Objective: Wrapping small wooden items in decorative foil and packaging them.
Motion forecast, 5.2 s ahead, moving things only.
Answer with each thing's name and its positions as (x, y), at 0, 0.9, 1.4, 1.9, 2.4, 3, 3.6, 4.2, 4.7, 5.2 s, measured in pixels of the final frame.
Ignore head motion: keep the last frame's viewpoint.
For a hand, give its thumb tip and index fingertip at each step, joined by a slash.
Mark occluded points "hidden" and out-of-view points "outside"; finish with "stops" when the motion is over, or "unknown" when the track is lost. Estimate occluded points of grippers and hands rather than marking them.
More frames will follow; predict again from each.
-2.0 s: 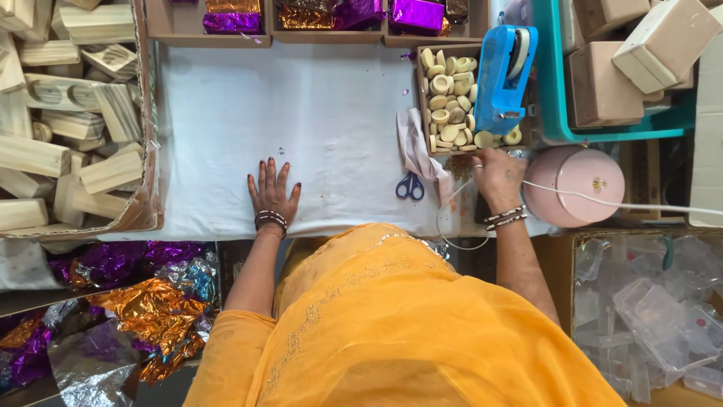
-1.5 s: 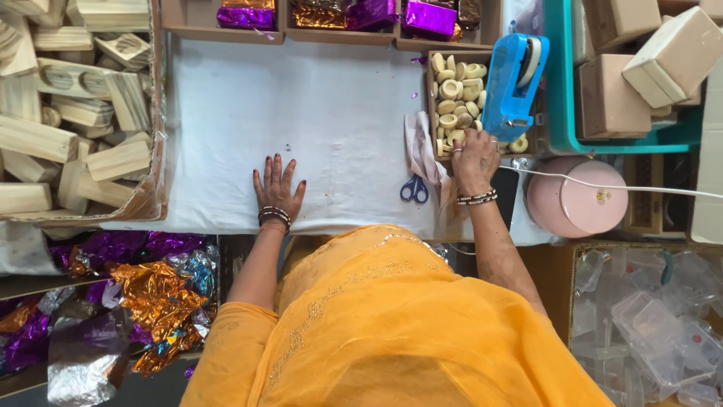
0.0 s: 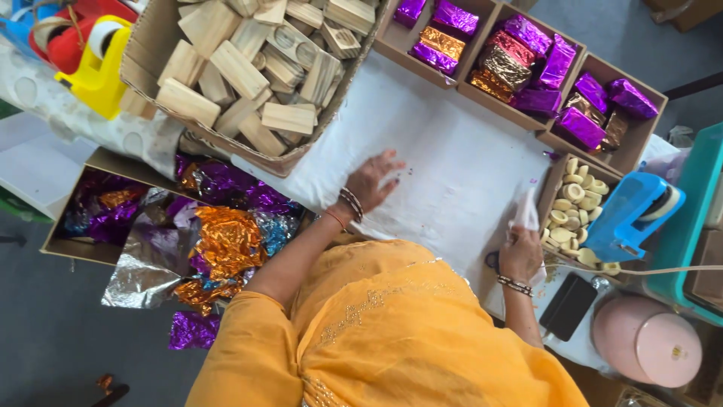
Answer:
pale wooden block: hidden outside (285, 27) (409, 187) (407, 182) (435, 202) (430, 205) (453, 214) (452, 214) (460, 211)
pale pink wiping cloth: (526, 220) (463, 224) (471, 223) (488, 217) (486, 227) (522, 168) (555, 201) (543, 205) (562, 178) (572, 184)
left hand: (396, 181)/(402, 163) outside (250, 25)/(250, 12) (402, 181)/(404, 172) (403, 200)/(412, 166) (444, 183)/(460, 191) (436, 181)/(452, 192) (452, 197)/(463, 213) (465, 187)/(476, 194) (472, 212)/(474, 205)
right hand: (514, 235)/(513, 231) (450, 226)/(462, 205) (452, 226)/(464, 205) (455, 226)/(467, 207) (474, 224)/(477, 213) (436, 194)/(434, 184) (483, 196)/(476, 191) (509, 187)/(497, 190) (476, 183)/(477, 180) (533, 182)/(515, 181)

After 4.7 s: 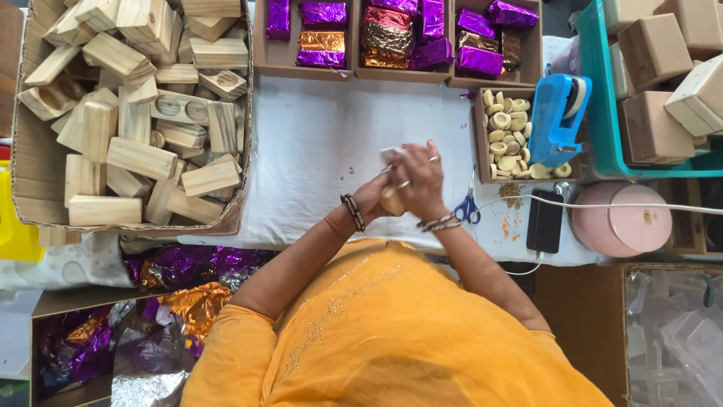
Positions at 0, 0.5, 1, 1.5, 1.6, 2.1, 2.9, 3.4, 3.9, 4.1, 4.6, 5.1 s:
pale wooden block: (394, 197) (402, 190) (393, 197) (397, 173) (398, 175) (368, 189) (386, 176) (396, 195) (393, 198) (391, 191) (394, 194) (393, 170)
pale pink wiping cloth: (394, 161) (428, 154) (390, 164) (371, 183) (371, 187) (418, 196) (367, 188) (427, 157) (400, 158) (429, 150) (412, 151) (406, 180)
left hand: (393, 168)/(408, 169) (411, 187)/(412, 179) (396, 170)/(406, 163) (388, 163)/(394, 151) (386, 161)/(399, 159) (365, 171)/(372, 163) (383, 166)/(393, 167) (394, 174)/(407, 168) (395, 172)/(401, 171) (390, 169)/(401, 161) (393, 173)/(397, 165) (388, 156)/(382, 137)
right hand: (396, 163)/(395, 160) (448, 137)/(433, 143) (400, 163)/(398, 159) (380, 178)/(389, 177) (371, 186)/(379, 183) (418, 188)/(417, 177) (369, 196)/(362, 183) (429, 143)/(429, 137) (401, 157)/(397, 151) (425, 148)/(421, 146) (412, 151)/(404, 151) (411, 154)/(389, 154)

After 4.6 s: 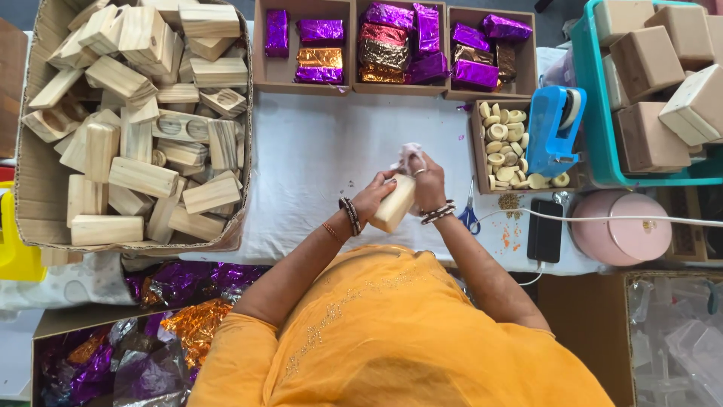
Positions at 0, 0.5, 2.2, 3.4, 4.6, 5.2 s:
pale wooden block: (393, 202) (392, 179) (391, 190) (389, 171) (404, 182) (386, 196)
pale pink wiping cloth: (410, 159) (405, 189) (388, 179) (411, 189) (380, 198) (409, 183)
left hand: (392, 182)/(396, 174) (386, 165)/(380, 146) (409, 190)/(412, 171) (389, 159)/(377, 147) (395, 176)/(401, 160) (387, 172)/(398, 163)
right hand: (409, 160)/(402, 160) (409, 163)/(388, 164) (384, 188)/(378, 177) (423, 160)/(405, 162) (370, 204)/(373, 190) (403, 178)/(407, 169)

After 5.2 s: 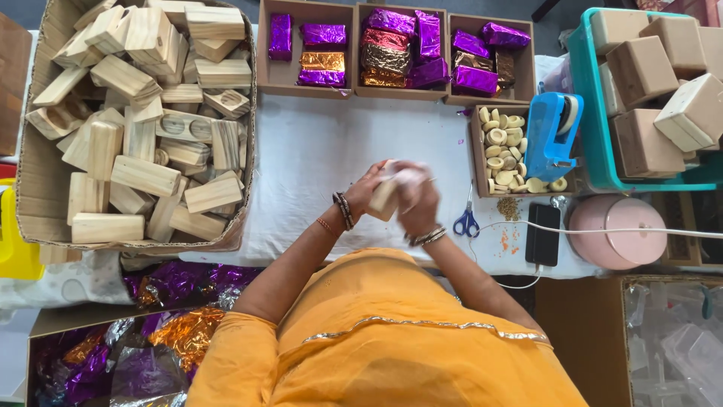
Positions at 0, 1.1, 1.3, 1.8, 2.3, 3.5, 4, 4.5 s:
pale wooden block: (384, 196) (397, 180) (406, 196) (393, 215) (383, 210) (372, 164) (399, 194) (390, 184)
pale pink wiping cloth: (407, 181) (428, 163) (439, 154) (425, 154) (382, 176) (392, 198) (428, 152) (372, 201)
left hand: (384, 172)/(396, 163) (392, 172)/(371, 155) (405, 201)/(395, 168) (411, 205)/(400, 191) (385, 174)/(399, 168) (366, 146)/(356, 142) (403, 193)/(397, 172) (380, 171)/(397, 176)
right hand: (401, 176)/(405, 167) (416, 161)/(415, 157) (427, 154)/(428, 152) (417, 152)/(415, 152) (380, 182)/(378, 171) (404, 174)/(387, 172) (415, 157)/(417, 153) (368, 205)/(363, 190)

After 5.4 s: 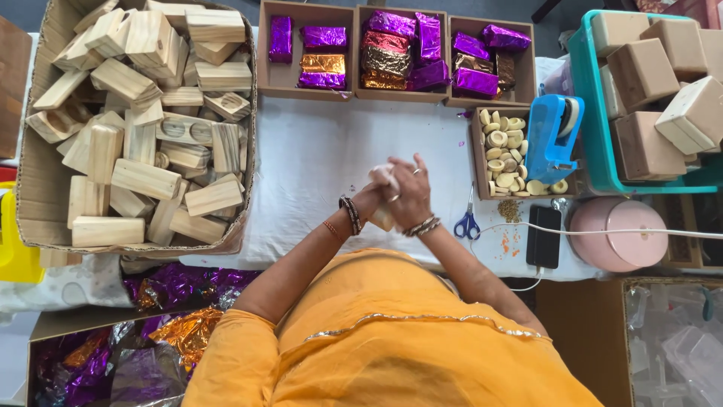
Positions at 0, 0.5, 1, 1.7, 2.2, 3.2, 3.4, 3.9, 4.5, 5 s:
pale wooden block: (385, 209) (370, 167) (396, 185) (397, 197) (385, 202) (396, 176) (400, 186) (388, 194) (395, 203) (387, 206)
pale pink wiping cloth: (384, 177) (385, 203) (427, 167) (411, 156) (378, 189) (420, 172) (425, 162) (411, 159) (410, 159) (384, 170)
left hand: (391, 177)/(403, 178) (370, 151)/(353, 145) (395, 189)/(383, 166) (397, 178)/(404, 169) (394, 176)/(403, 174) (377, 169)/(367, 161) (394, 190)/(383, 174) (387, 174)/(404, 179) (395, 182)/(403, 185) (395, 178)/(403, 178)
right hand: (382, 186)/(380, 173) (401, 179)/(381, 180) (418, 166)/(418, 160) (410, 159)/(409, 151) (382, 189)/(381, 177) (411, 170)/(411, 163) (417, 162)/(417, 154) (400, 170)/(409, 157) (407, 157)/(406, 156) (383, 176)/(386, 164)

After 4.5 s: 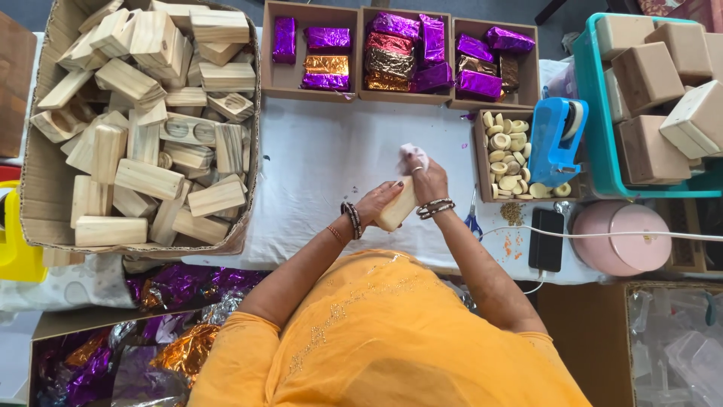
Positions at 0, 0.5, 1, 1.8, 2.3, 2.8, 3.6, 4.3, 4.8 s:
pale wooden block: (396, 203) (389, 206) (388, 188) (394, 192) (399, 195) (394, 172) (398, 202) (393, 177) (389, 195)
pale pink wiping cloth: (412, 159) (386, 170) (425, 164) (392, 184) (418, 173) (420, 175) (406, 162) (421, 172) (408, 160)
left hand: (397, 183)/(404, 186) (397, 179)/(405, 179) (394, 182)/(390, 156) (395, 175)/(404, 167) (396, 172)/(401, 162) (384, 169)/(364, 157) (403, 191)/(402, 184) (386, 176)/(366, 156) (393, 181)/(396, 182)
right hand: (409, 158)/(408, 157) (385, 176)/(388, 165) (413, 173)/(425, 156) (391, 189)/(402, 172) (424, 162)/(410, 166) (419, 165)/(414, 156) (410, 165)/(407, 160) (413, 173)/(414, 159) (399, 172)/(408, 156)

